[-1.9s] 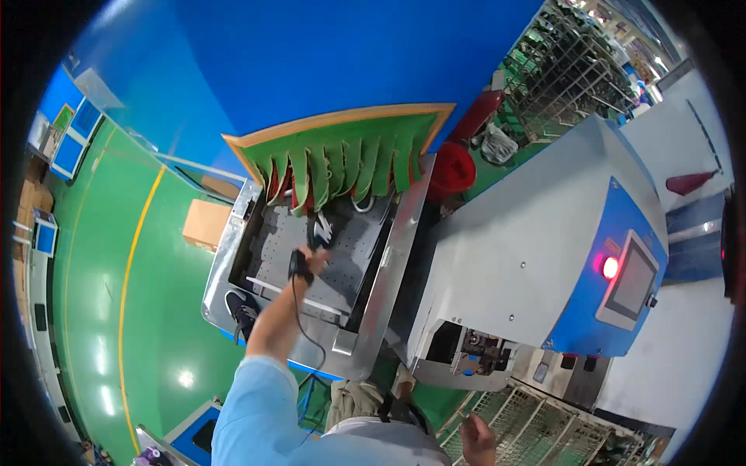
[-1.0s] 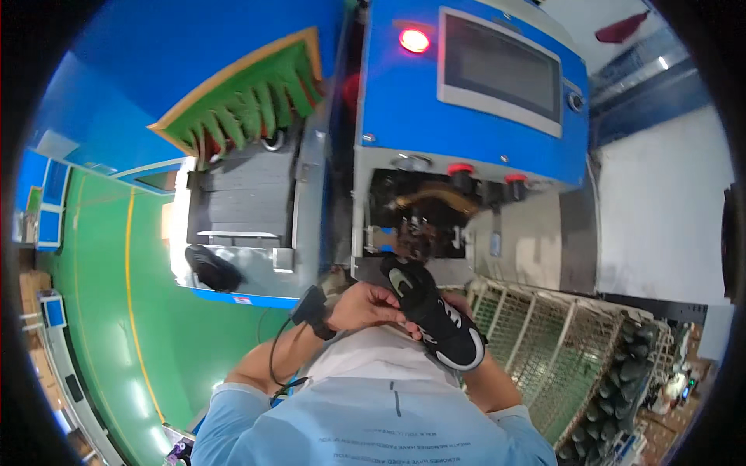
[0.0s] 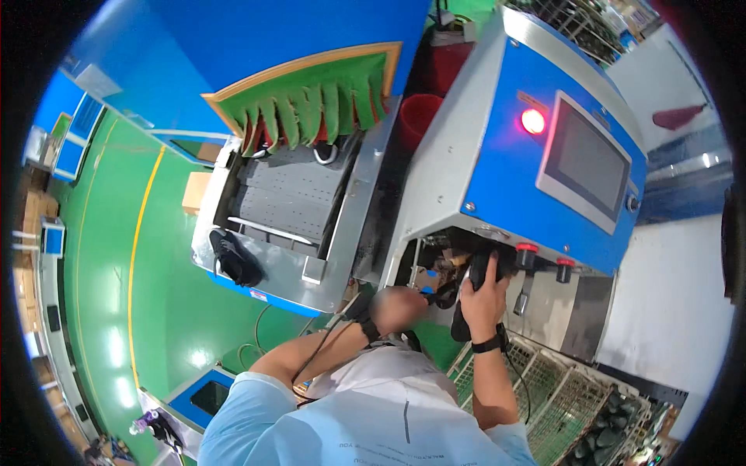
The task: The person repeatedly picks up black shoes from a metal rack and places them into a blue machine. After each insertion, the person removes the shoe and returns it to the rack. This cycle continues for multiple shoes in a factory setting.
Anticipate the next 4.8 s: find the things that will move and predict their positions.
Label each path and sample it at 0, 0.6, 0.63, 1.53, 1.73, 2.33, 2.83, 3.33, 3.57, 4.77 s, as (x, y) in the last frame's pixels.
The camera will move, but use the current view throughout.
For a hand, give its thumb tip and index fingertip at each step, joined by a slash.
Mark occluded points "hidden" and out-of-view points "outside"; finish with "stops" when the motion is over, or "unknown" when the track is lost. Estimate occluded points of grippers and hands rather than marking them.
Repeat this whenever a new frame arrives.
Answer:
black sneaker with white trim: (478, 285) (485, 295) (484, 296) (472, 324) (467, 327) (474, 309) (452, 359) (408, 384) (394, 351) (422, 365)
left hand: (422, 302)/(423, 307) (429, 325)/(423, 324) (432, 326)/(428, 321) (505, 304)/(504, 298) (505, 305)/(504, 301) (511, 310)/(512, 297) (487, 356)/(485, 341) (411, 361)/(410, 344) (371, 359)/(395, 322) (403, 369)/(395, 350)
right hand: (471, 278)/(498, 251) (470, 297)/(515, 289) (467, 307)/(512, 301) (447, 330)/(484, 317) (454, 331)/(483, 318) (456, 331)/(486, 323) (423, 373)/(458, 356) (430, 402)/(452, 380) (453, 325)/(455, 312) outside

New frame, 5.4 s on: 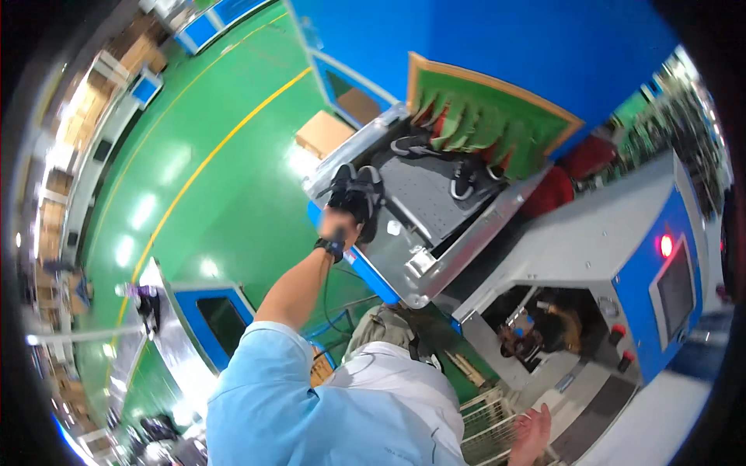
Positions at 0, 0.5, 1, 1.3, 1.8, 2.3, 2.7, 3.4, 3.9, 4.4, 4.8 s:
black sneaker with white trim: (343, 190) (218, 346) hidden hidden hidden hidden hidden hidden hidden hidden hidden
black sneaker with white trim: (367, 203) (235, 339) hidden hidden hidden hidden hidden hidden hidden hidden hidden
black sneaker with white trim: (464, 179) (464, 179) (464, 179) (463, 181) (459, 210) (528, 356) (535, 392) (548, 348) (549, 356) (461, 380) (469, 354)
dark green shoe last: hidden hidden hidden hidden (453, 185) hidden hidden hidden hidden (526, 360) outside
left hand: (360, 228)/(350, 224) (235, 362)/(226, 360) (267, 279)/(260, 264) (461, 183)/(447, 165) (446, 208)/(445, 206) (503, 346)/(487, 343) (493, 374)/(480, 365) (465, 339)/(450, 338) (495, 340)/(484, 341) (468, 369)/(459, 373) (485, 332)/(473, 333)
right hand: (543, 419)/(538, 412) (507, 350)/(509, 337) (501, 353)/(507, 339) (496, 386)/(506, 379) (481, 354)/(502, 336) (514, 372)/(560, 343) (537, 391)/(560, 374) (538, 339)/(570, 330) (511, 358)/(547, 354) (516, 372)/(522, 363) outside

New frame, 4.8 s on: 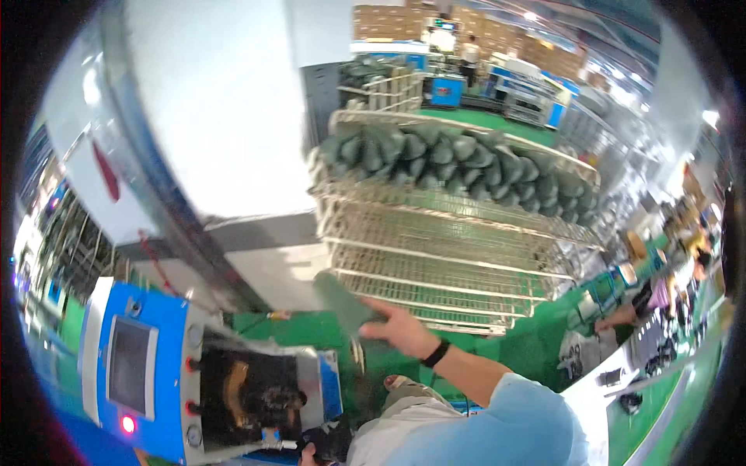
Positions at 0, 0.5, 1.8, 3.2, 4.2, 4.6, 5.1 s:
black sneaker with white trim: (328, 444) (379, 378) hidden outside stops
black sneaker with white trim: hidden hidden outside (282, 381) (289, 389) (346, 431) (339, 426)
dark green shoe last: (347, 305) (585, 186) hidden hidden hidden hidden hidden
dark green shoe last: hidden hidden hidden hidden hidden (283, 399) (457, 249)
left hand: (305, 446)/(316, 442) (360, 377)/(353, 380) outside (305, 425)/(313, 422) (290, 416)/(309, 406) (334, 426)/(348, 423) (334, 434)/(329, 423)
right hand: (364, 334)/(363, 305) (596, 198)/(579, 189) (340, 392)/(332, 385) (284, 389)/(246, 369) (307, 393)/(278, 374) (300, 402)/(292, 385) (469, 270)/(464, 247)

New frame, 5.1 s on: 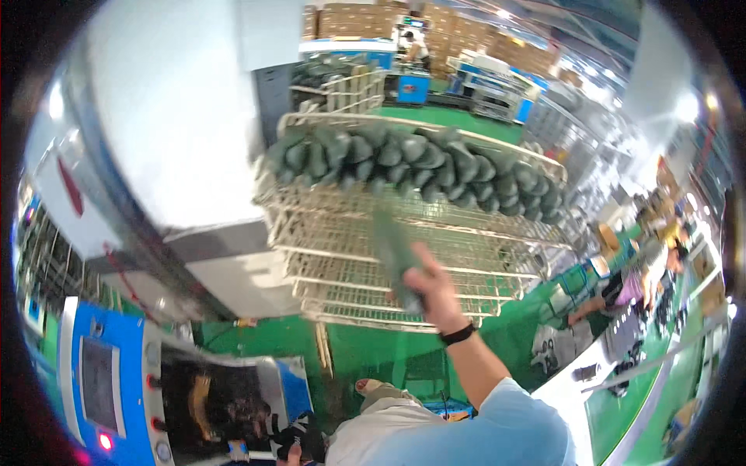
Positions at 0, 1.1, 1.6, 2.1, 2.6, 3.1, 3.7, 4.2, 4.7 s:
black sneaker with white trim: (298, 439) outside outside outside hidden hidden hidden hidden hidden
black sneaker with white trim: outside outside outside outside outside outside (238, 458) (276, 383) (244, 391)
dark green shoe last: hidden hidden hidden hidden hidden outside outside (244, 406) hidden
left hand: (294, 447)/(291, 435) outside outside (577, 456)/(582, 450) outside outside outside (269, 444)/(285, 444) (284, 447)/(294, 449)
right hand: (408, 279)/(406, 254) (418, 226)/(417, 237) (232, 395)/(230, 387) (272, 441)/(266, 439) (274, 417)/(264, 414) (321, 406)/(314, 403) outside/(199, 453) (254, 382)/(244, 382) (233, 411)/(201, 394)

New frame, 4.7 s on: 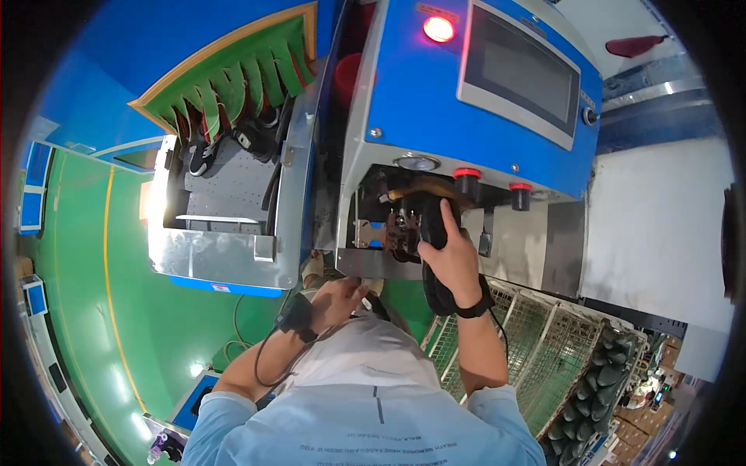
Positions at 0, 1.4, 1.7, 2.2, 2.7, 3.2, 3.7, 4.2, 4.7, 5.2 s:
black sneaker with white trim: (439, 254) (453, 265) (436, 250) (430, 255) (434, 316) (442, 311) (435, 249) (436, 228) (431, 234) (409, 233)
left hand: (366, 289)/(357, 291) (367, 296)/(365, 291) (359, 290)/(358, 287) (360, 292)/(357, 288) (396, 299)/(396, 295) (400, 321)/(399, 312) (403, 278)/(403, 275) (363, 272)/(364, 274) (400, 266)/(390, 251) (436, 216)/(421, 196)
right hand: (425, 245)/(449, 200) (444, 260)/(474, 219) (421, 241)/(446, 196) (419, 255)/(452, 225) (448, 307)/(441, 276) (451, 300)/(455, 272) (422, 249)/(444, 204) (420, 235)/(444, 200) (410, 239)/(449, 222) (398, 244)/(433, 233)

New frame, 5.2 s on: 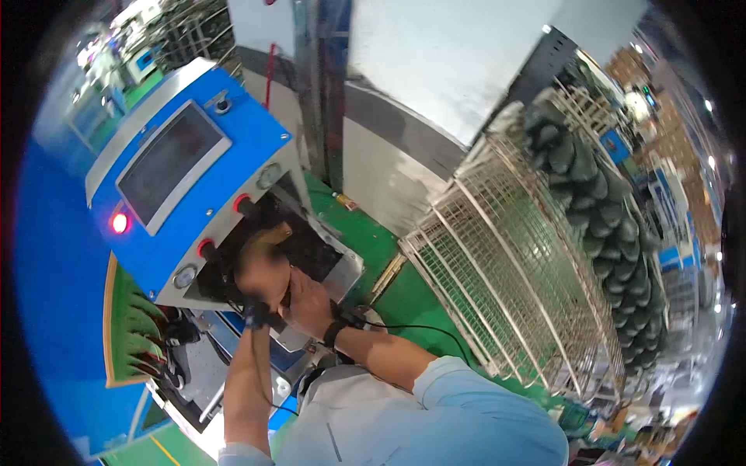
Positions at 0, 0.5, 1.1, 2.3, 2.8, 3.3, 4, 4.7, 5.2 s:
black sneaker with white trim: (276, 291) (279, 285) (283, 283) (349, 365) (306, 371) (311, 341) (237, 427) stops
black sneaker with white trim: (176, 365) (176, 365) (176, 365) (176, 365) (176, 365) (176, 365) (176, 365) (173, 367) (250, 342)
left hand: (282, 260)/(265, 260) (278, 284)/(259, 280) (275, 285)/(263, 278) (301, 348)/(314, 350) (289, 368)/(290, 373) (318, 344)/(302, 352) (251, 435)/(252, 439) (176, 368)/(174, 373) (257, 381)/(231, 350)
right hand: (282, 304)/(289, 272) (285, 317)/(288, 286) (292, 316)/(289, 287) (366, 371)/(343, 344) (313, 320)/(316, 276) (493, 193)/(505, 190) (351, 260)/(347, 250) (346, 328)/(343, 316) (250, 349)/(232, 328)

